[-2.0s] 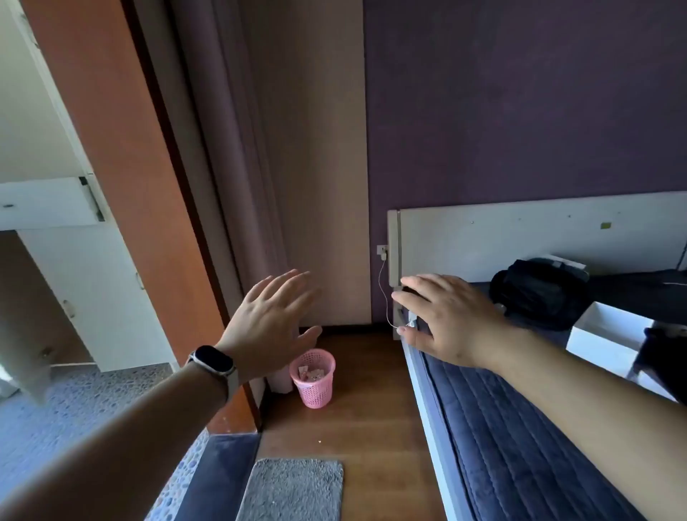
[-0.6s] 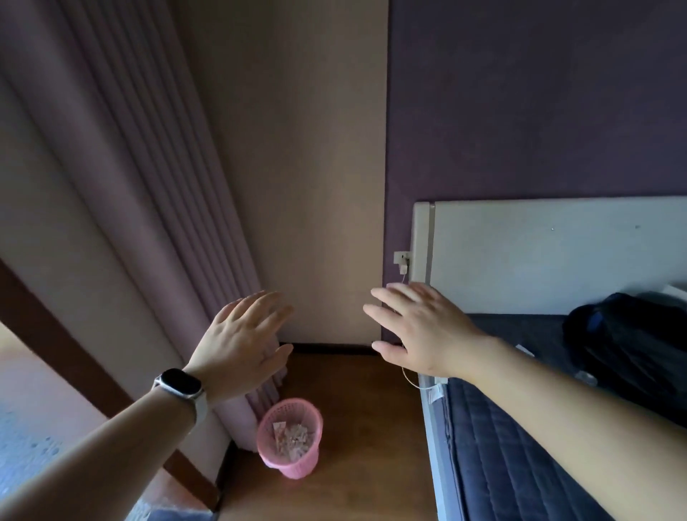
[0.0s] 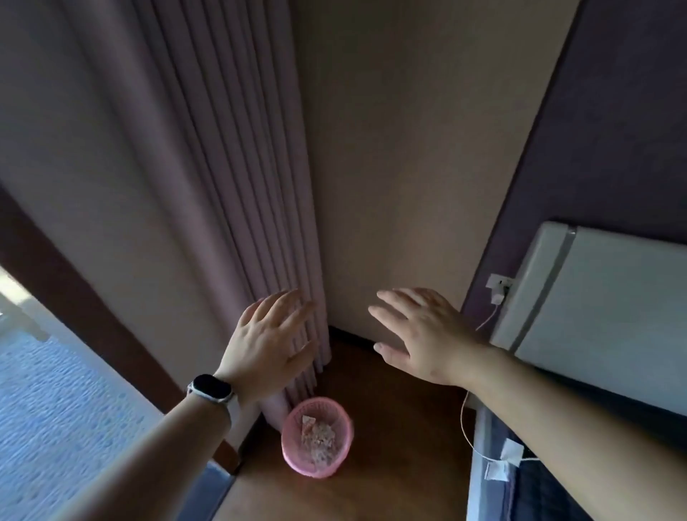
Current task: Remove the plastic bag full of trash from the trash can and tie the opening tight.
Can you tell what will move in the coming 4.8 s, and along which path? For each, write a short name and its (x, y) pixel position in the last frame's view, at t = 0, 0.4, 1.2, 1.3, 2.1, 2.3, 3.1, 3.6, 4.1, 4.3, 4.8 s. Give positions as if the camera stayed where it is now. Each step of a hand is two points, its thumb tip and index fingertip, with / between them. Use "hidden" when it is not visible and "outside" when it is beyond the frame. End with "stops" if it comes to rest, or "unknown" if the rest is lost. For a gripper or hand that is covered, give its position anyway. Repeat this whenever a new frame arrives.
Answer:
pink plastic trash basket: (317, 437) (317, 437) (317, 437) (317, 437) (317, 437) (317, 437) (318, 439) (319, 468) (318, 466) (319, 467) (318, 457)
translucent plastic trash bag: (318, 439) (318, 439) (318, 439) (318, 439) (318, 439) (318, 439) (318, 439) (318, 439) (318, 439) (320, 473) (318, 470)
left hand: (312, 347)/(310, 309) (298, 316)/(293, 292) (305, 382)/(288, 373) (308, 395)/(292, 386) (339, 471)/(323, 466) (325, 480)/(311, 475) (297, 469)/(300, 479) (305, 505)/(311, 520) (294, 507)/(299, 502) (295, 514)/(301, 504) (283, 506)/(291, 512)
right hand: (378, 343)/(376, 310) (333, 299)/(330, 279) (321, 345)/(312, 339) (325, 359)/(317, 351) (366, 427)/(357, 415) (358, 422)/(350, 413) (338, 422)/(342, 420) (330, 431)/(336, 429) (342, 435)/(337, 438) (345, 440)/(336, 442) (337, 428)/(338, 427)

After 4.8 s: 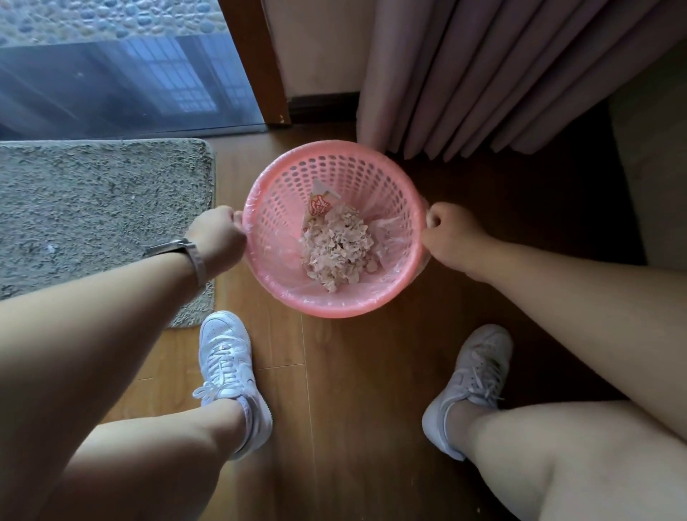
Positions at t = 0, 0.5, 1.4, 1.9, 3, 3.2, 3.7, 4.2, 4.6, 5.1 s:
translucent plastic trash bag: (337, 243) (339, 222) (343, 229) (351, 222) (388, 232) (385, 231) (389, 238) (376, 216) (383, 225) (387, 218)
left hand: (237, 212)/(240, 233) (258, 207)/(248, 230) (263, 195)/(260, 197) (290, 153)/(273, 166) (415, 7)/outside (411, 30)/outside (425, 75)/(454, 95) (330, 22)/(354, 37) (453, 71)/(391, 62) (407, 143)/(429, 75)
right hand: (429, 233)/(431, 234) (412, 219)/(425, 227) (407, 207)/(405, 190) (418, 163)/(421, 164) (475, 14)/outside (442, 82)/(397, 23) (452, 54)/(412, 59) outside/(421, 31) (471, 13)/(439, 53) (446, 48)/(432, 80)

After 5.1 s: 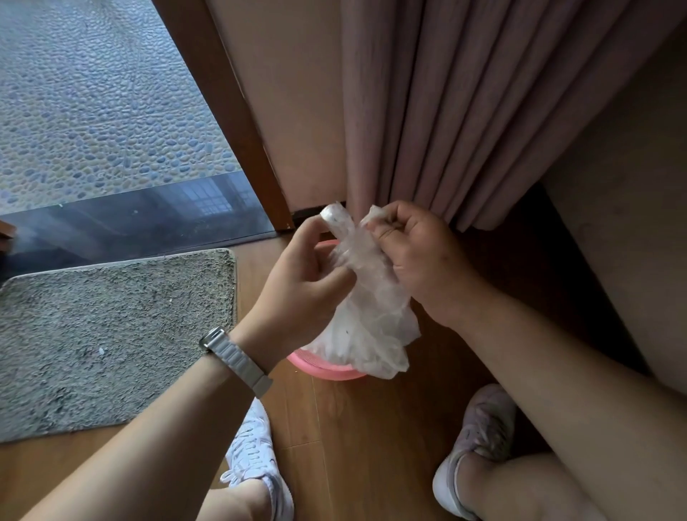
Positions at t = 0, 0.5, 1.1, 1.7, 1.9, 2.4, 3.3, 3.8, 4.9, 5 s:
translucent plastic trash bag: (363, 305) (358, 319) (359, 323) (350, 319) (355, 318) (354, 317) (350, 310) (342, 291) (333, 318) (333, 319)
left hand: (354, 271)/(359, 239) (367, 269)/(347, 250) (356, 263)/(341, 256) (360, 264)/(339, 264) (360, 280)/(341, 272) (349, 260)/(326, 260) (326, 261)/(341, 248) (277, 224)/(283, 229) (339, 257)/(338, 256) (342, 262)/(341, 245)
right hand: (370, 219)/(366, 234) (361, 231)/(351, 244) (348, 243)/(338, 256) (341, 283)/(329, 237) (342, 288)/(325, 265) (349, 299)/(339, 281) (348, 245)/(349, 253) (386, 205)/(387, 208) (342, 248)/(340, 253) (343, 245)/(340, 251)

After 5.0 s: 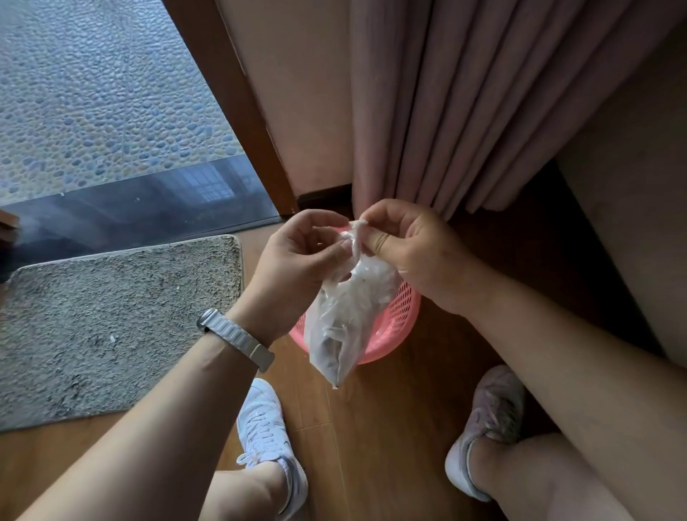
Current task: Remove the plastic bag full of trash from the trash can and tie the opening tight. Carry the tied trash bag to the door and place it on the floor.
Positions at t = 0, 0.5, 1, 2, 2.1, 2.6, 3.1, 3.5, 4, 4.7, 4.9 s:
translucent plastic trash bag: (347, 306) (356, 302) (369, 278) hidden hidden hidden hidden hidden hidden hidden hidden
left hand: (355, 247)/(354, 230) (361, 213)/(349, 225) (343, 171)/(339, 183) unknown
right hand: (356, 229)/(353, 236) (324, 272)/(332, 223) (352, 243)/(361, 243) unknown

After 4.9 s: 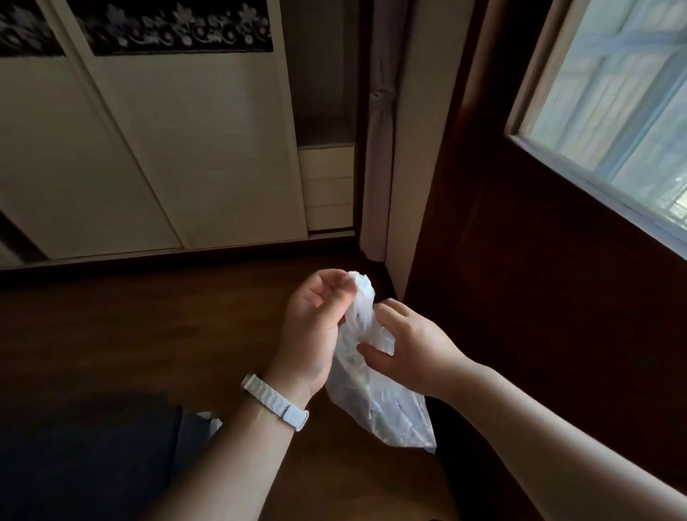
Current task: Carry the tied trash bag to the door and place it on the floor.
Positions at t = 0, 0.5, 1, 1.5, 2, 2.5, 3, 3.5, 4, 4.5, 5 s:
translucent plastic trash bag: (374, 378) (328, 231) (292, 178) (207, 160) (152, 137) (114, 114) (38, 127) outside outside outside outside
left hand: (357, 283)/(356, 280) (306, 173)/(305, 177) (261, 132)/(259, 136) (175, 125)/(175, 125) (115, 104)/(120, 111) (77, 91)/(81, 85) outside/(2, 103) outside outside outside outside
right hand: (357, 349)/(367, 328) (314, 228)/(321, 206) (276, 169)/(268, 164) (193, 160)/(188, 152) (137, 131)/(133, 126) (96, 115)/(89, 110) (21, 129)/(14, 120) outside outside outside outside

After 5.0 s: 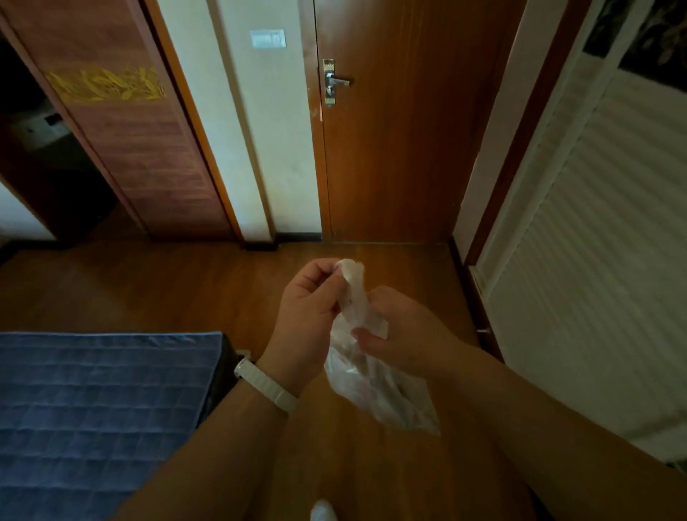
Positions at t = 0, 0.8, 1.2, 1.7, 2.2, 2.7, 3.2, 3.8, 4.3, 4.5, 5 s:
translucent plastic trash bag: (371, 365) (314, 185) (335, 143) (313, 131) (279, 118) (279, 136) (286, 175) (287, 221) (289, 230) (289, 225) (281, 192)
left hand: (342, 276)/(357, 273) (297, 150)/(306, 148) (317, 114)/(323, 112) (300, 108)/(306, 107) (268, 100)/(273, 102) (271, 123)/(271, 121) (277, 168)/(278, 165) (279, 216)/(279, 213) (283, 225)/(283, 225) (283, 222)/(282, 220) (275, 188)/(273, 187)
right hand: (348, 328)/(350, 304) (304, 182)/(305, 176) (325, 143)/(324, 140) (307, 131)/(307, 127) (277, 119)/(278, 116) (280, 140)/(279, 139) (287, 180)/(285, 177) (288, 224)/(286, 222) (291, 230)/(290, 229) (291, 223)/(291, 222) (285, 187)/(285, 186)

